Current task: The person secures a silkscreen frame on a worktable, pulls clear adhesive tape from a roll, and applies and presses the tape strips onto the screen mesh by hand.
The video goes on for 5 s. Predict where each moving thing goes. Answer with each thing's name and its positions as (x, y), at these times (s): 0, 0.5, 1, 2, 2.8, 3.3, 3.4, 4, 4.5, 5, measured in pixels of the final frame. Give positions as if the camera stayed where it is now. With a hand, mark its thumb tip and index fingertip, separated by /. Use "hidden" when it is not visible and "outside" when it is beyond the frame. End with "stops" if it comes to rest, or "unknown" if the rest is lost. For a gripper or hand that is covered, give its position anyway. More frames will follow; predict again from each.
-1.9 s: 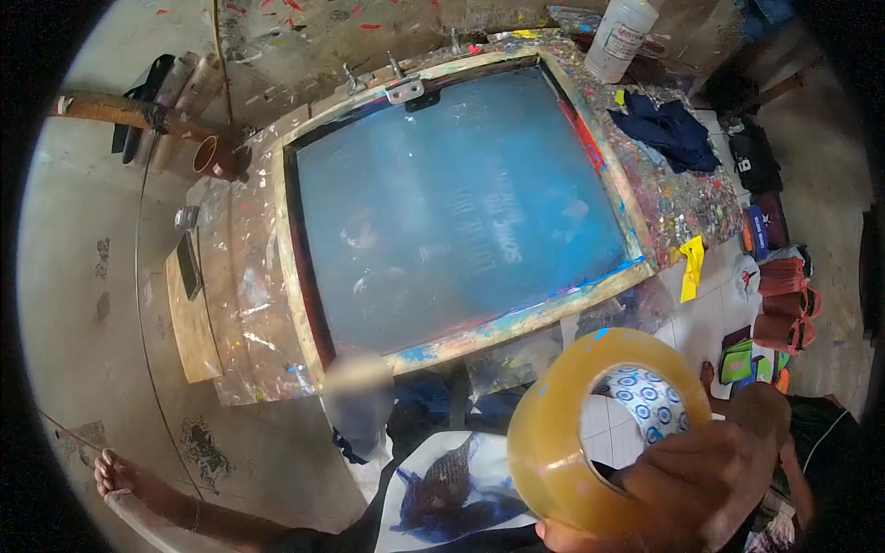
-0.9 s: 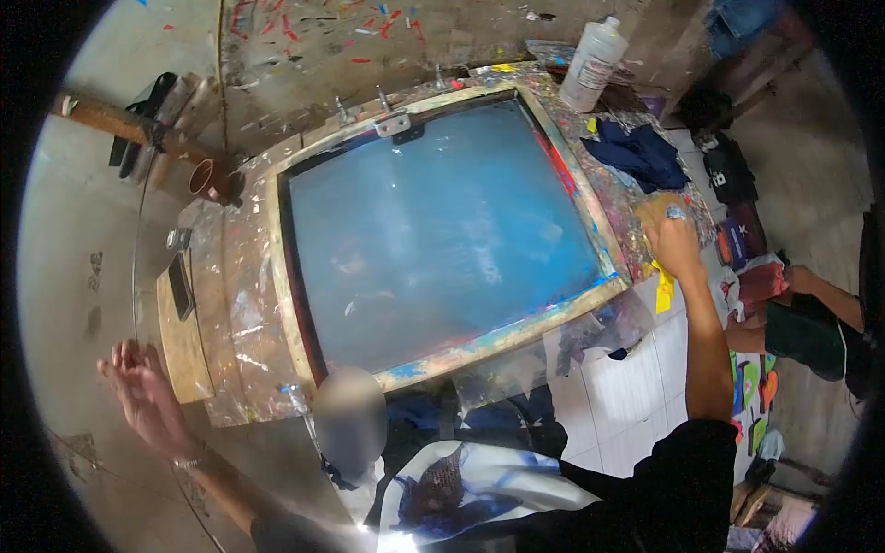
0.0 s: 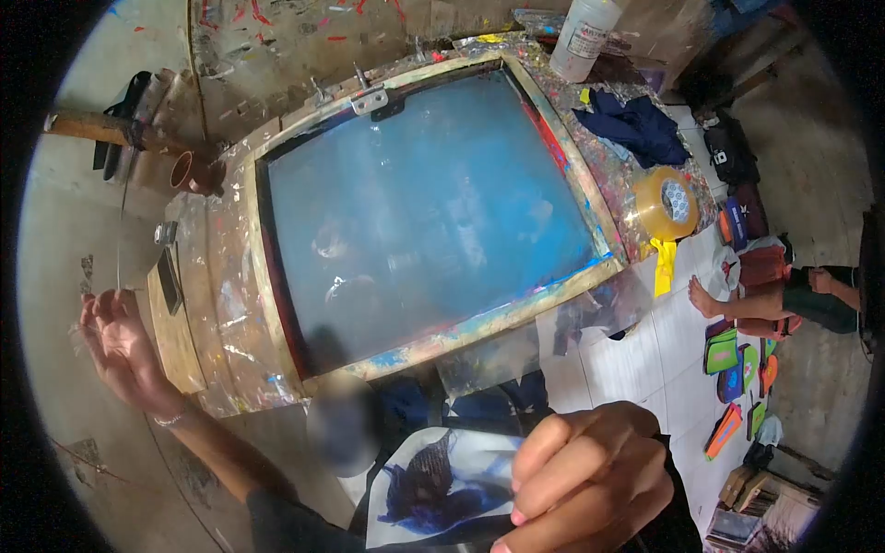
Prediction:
strip of clear tape: (270, 477) (316, 246) (381, 242) stops
left hand: (85, 324)/(86, 301) (214, 136)/(207, 127) (336, 136)/(323, 127) (369, 173)/(318, 136) (390, 253)/(347, 191) (399, 268)/(358, 207) (401, 275)/(361, 210) (408, 302)/(373, 233) (385, 265)/(346, 209) (404, 297)/(367, 232)
right hand: outside (438, 491)/(415, 389) (408, 461)/(405, 359) (403, 450)/(401, 351) (399, 452)/(395, 348) (395, 449)/(394, 345) unknown

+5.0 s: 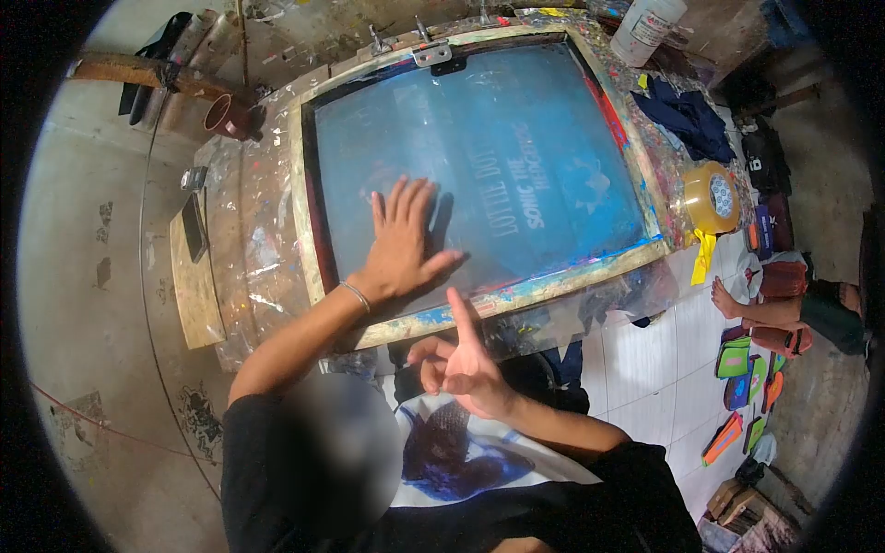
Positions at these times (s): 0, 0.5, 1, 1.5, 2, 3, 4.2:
roll of clear packing tape: (712, 198) (712, 198) (712, 198) (712, 198) (700, 200) (543, 381) (527, 363)
left hand: (458, 254)/(426, 183) (461, 288)/(440, 212) (464, 289)/(436, 205) (495, 388)/(498, 325) (485, 397)/(485, 370) (538, 392)/(541, 367) (517, 372)/(519, 361)
right hand: (448, 385)/(449, 290) (445, 401)/(434, 311) (456, 406)/(428, 334) (696, 205)/(710, 191) (690, 183)/(697, 170) (556, 385)/(545, 376) (523, 401)/(535, 329)

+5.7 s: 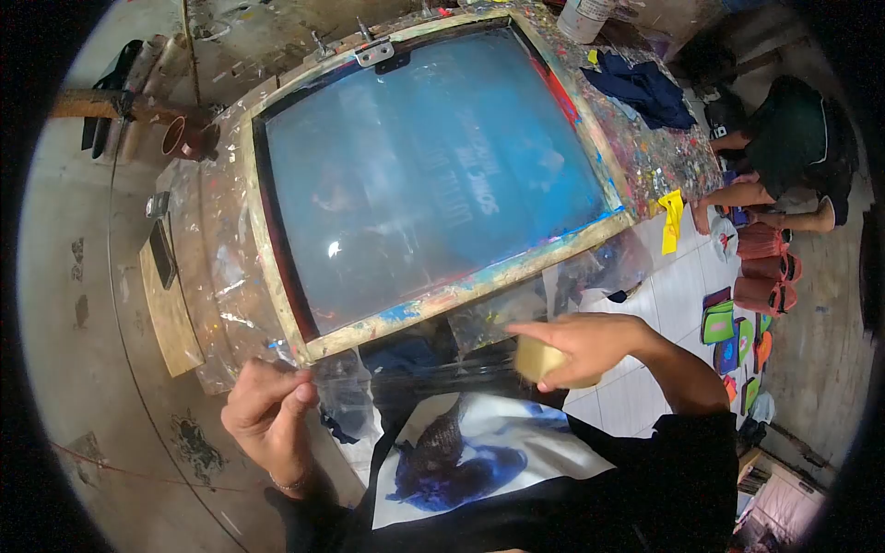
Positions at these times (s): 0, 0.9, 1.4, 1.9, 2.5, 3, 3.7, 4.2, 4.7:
roll of clear packing tape: (543, 358) (600, 402) (697, 162) (689, 167) stops
strip of clear tape: (412, 376) (230, 510) (273, 472) (278, 478) (329, 438) (460, 250) (458, 257) (447, 232) (458, 263)
left hand: (309, 382)/(301, 372) (170, 487)/(182, 488) (182, 419)/(187, 420) (198, 435)/(211, 438) (216, 432)/(224, 427) (373, 274)/(376, 276) (376, 278)/(377, 279) (357, 263)/(356, 263) (386, 293)/(389, 285)
right hand: (548, 394)/(504, 338) (644, 476)/(627, 439) (679, 160)/(687, 125) (668, 263)/(687, 208) (680, 431)/(666, 414) (544, 223)/(543, 223) (543, 224)/(552, 216) (539, 196)/(544, 170) (535, 233)/(530, 235)

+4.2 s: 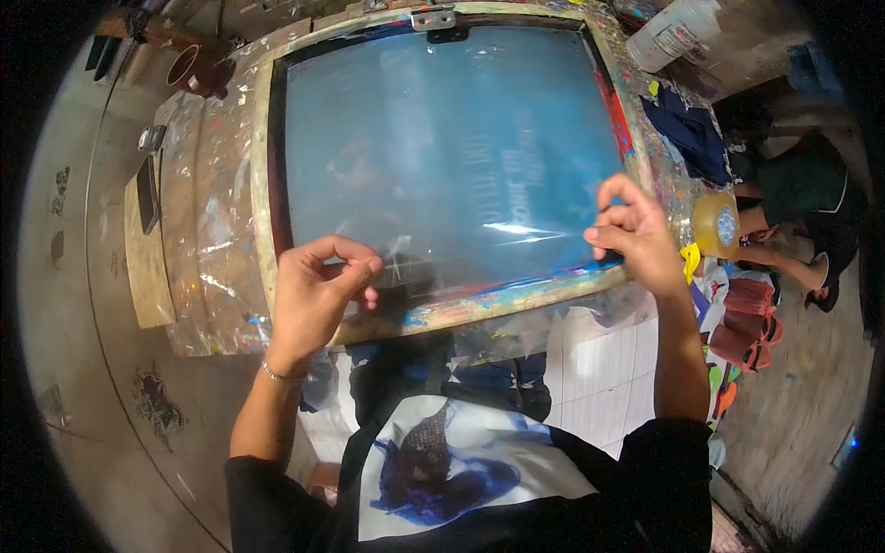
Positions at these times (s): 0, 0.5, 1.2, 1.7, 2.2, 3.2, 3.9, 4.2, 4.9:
strip of clear tape: (487, 252) (480, 279) (483, 282) (485, 282) stops
left hand: (375, 263)/(372, 263) (395, 294)/(400, 286) (400, 300)/(410, 290) (458, 279)/(477, 270) (479, 272)/(463, 261) (471, 282)/(451, 268) (485, 305)/(494, 282) (482, 317)/(483, 273) (442, 354)/(456, 300)
right hand: (588, 231)/(599, 205) (565, 261)/(559, 262) (567, 263)/(559, 262) (512, 267)/(503, 268) (499, 270)/(521, 256) (526, 274)/(546, 255) (541, 276)/(532, 266) (553, 286)/(536, 262) (583, 307)/(564, 277)

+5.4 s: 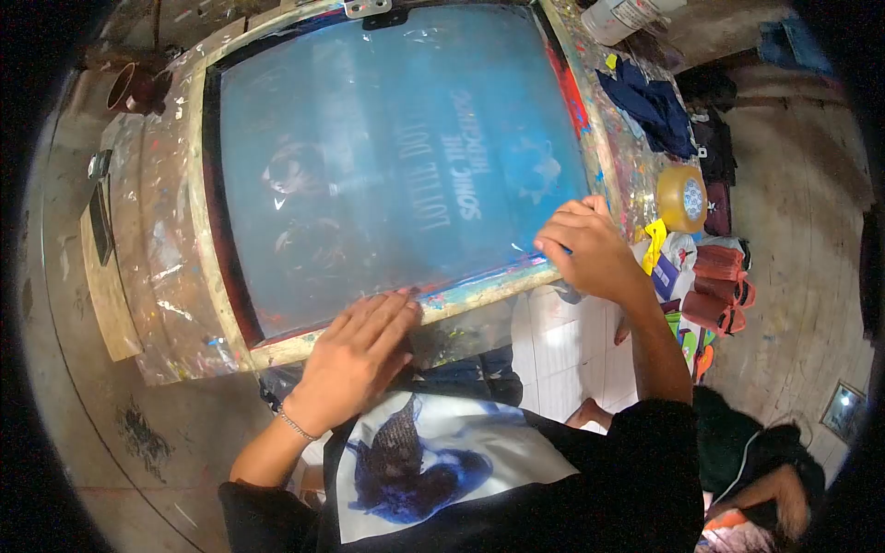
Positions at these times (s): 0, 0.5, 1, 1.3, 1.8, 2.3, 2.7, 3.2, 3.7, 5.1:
roll of clear packing tape: (683, 198) (683, 198) (683, 198) (683, 198) (675, 195) (676, 196) (681, 273) (483, 406) (478, 405) (598, 464)
left hand: (407, 355)/(413, 306) (400, 375)/(399, 316) (434, 345)/(438, 298) (425, 340)/(432, 312) (419, 379)/(422, 364) (437, 381)/(441, 368) (505, 410)/(514, 374) (495, 423)/(496, 399) (465, 398)/(465, 389) unknown
right hand: (544, 249)/(543, 243) (506, 330)/(495, 288) (579, 296)/(587, 271) (669, 237)/(686, 218) (662, 186)/(673, 167) (672, 174)/(672, 172) (713, 282)/(709, 281) (501, 406)/(499, 401) (467, 460)/(495, 361) outside/(601, 534)

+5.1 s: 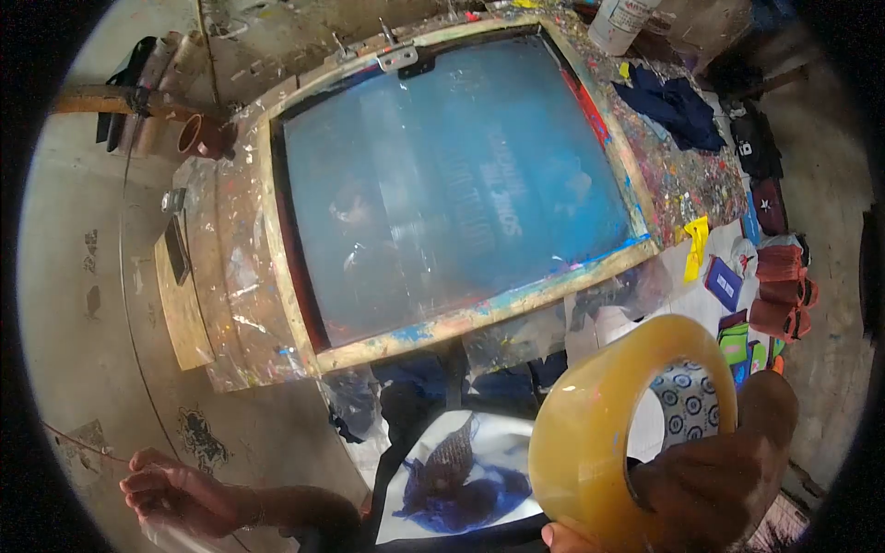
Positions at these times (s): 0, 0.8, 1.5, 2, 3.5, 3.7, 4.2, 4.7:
roll of clear packing tape: (633, 440) (726, 192) (719, 188) stops
strip of clear tape: (173, 536) (265, 489) (311, 487) (361, 440) (421, 108) stops
left hand: (146, 510)/(131, 502) (151, 414)/(143, 394) (141, 397)/(153, 406) (171, 355)/(169, 375) (332, 147)/(325, 150) (334, 149)/(327, 152) stops
right hand: outside/(625, 503) (716, 178)/(722, 168) (703, 494)/(698, 448) (658, 439)/(680, 415) (514, 94)/(522, 97) (513, 97)/(522, 98) (513, 100)/(524, 99) (516, 95)/(528, 90)

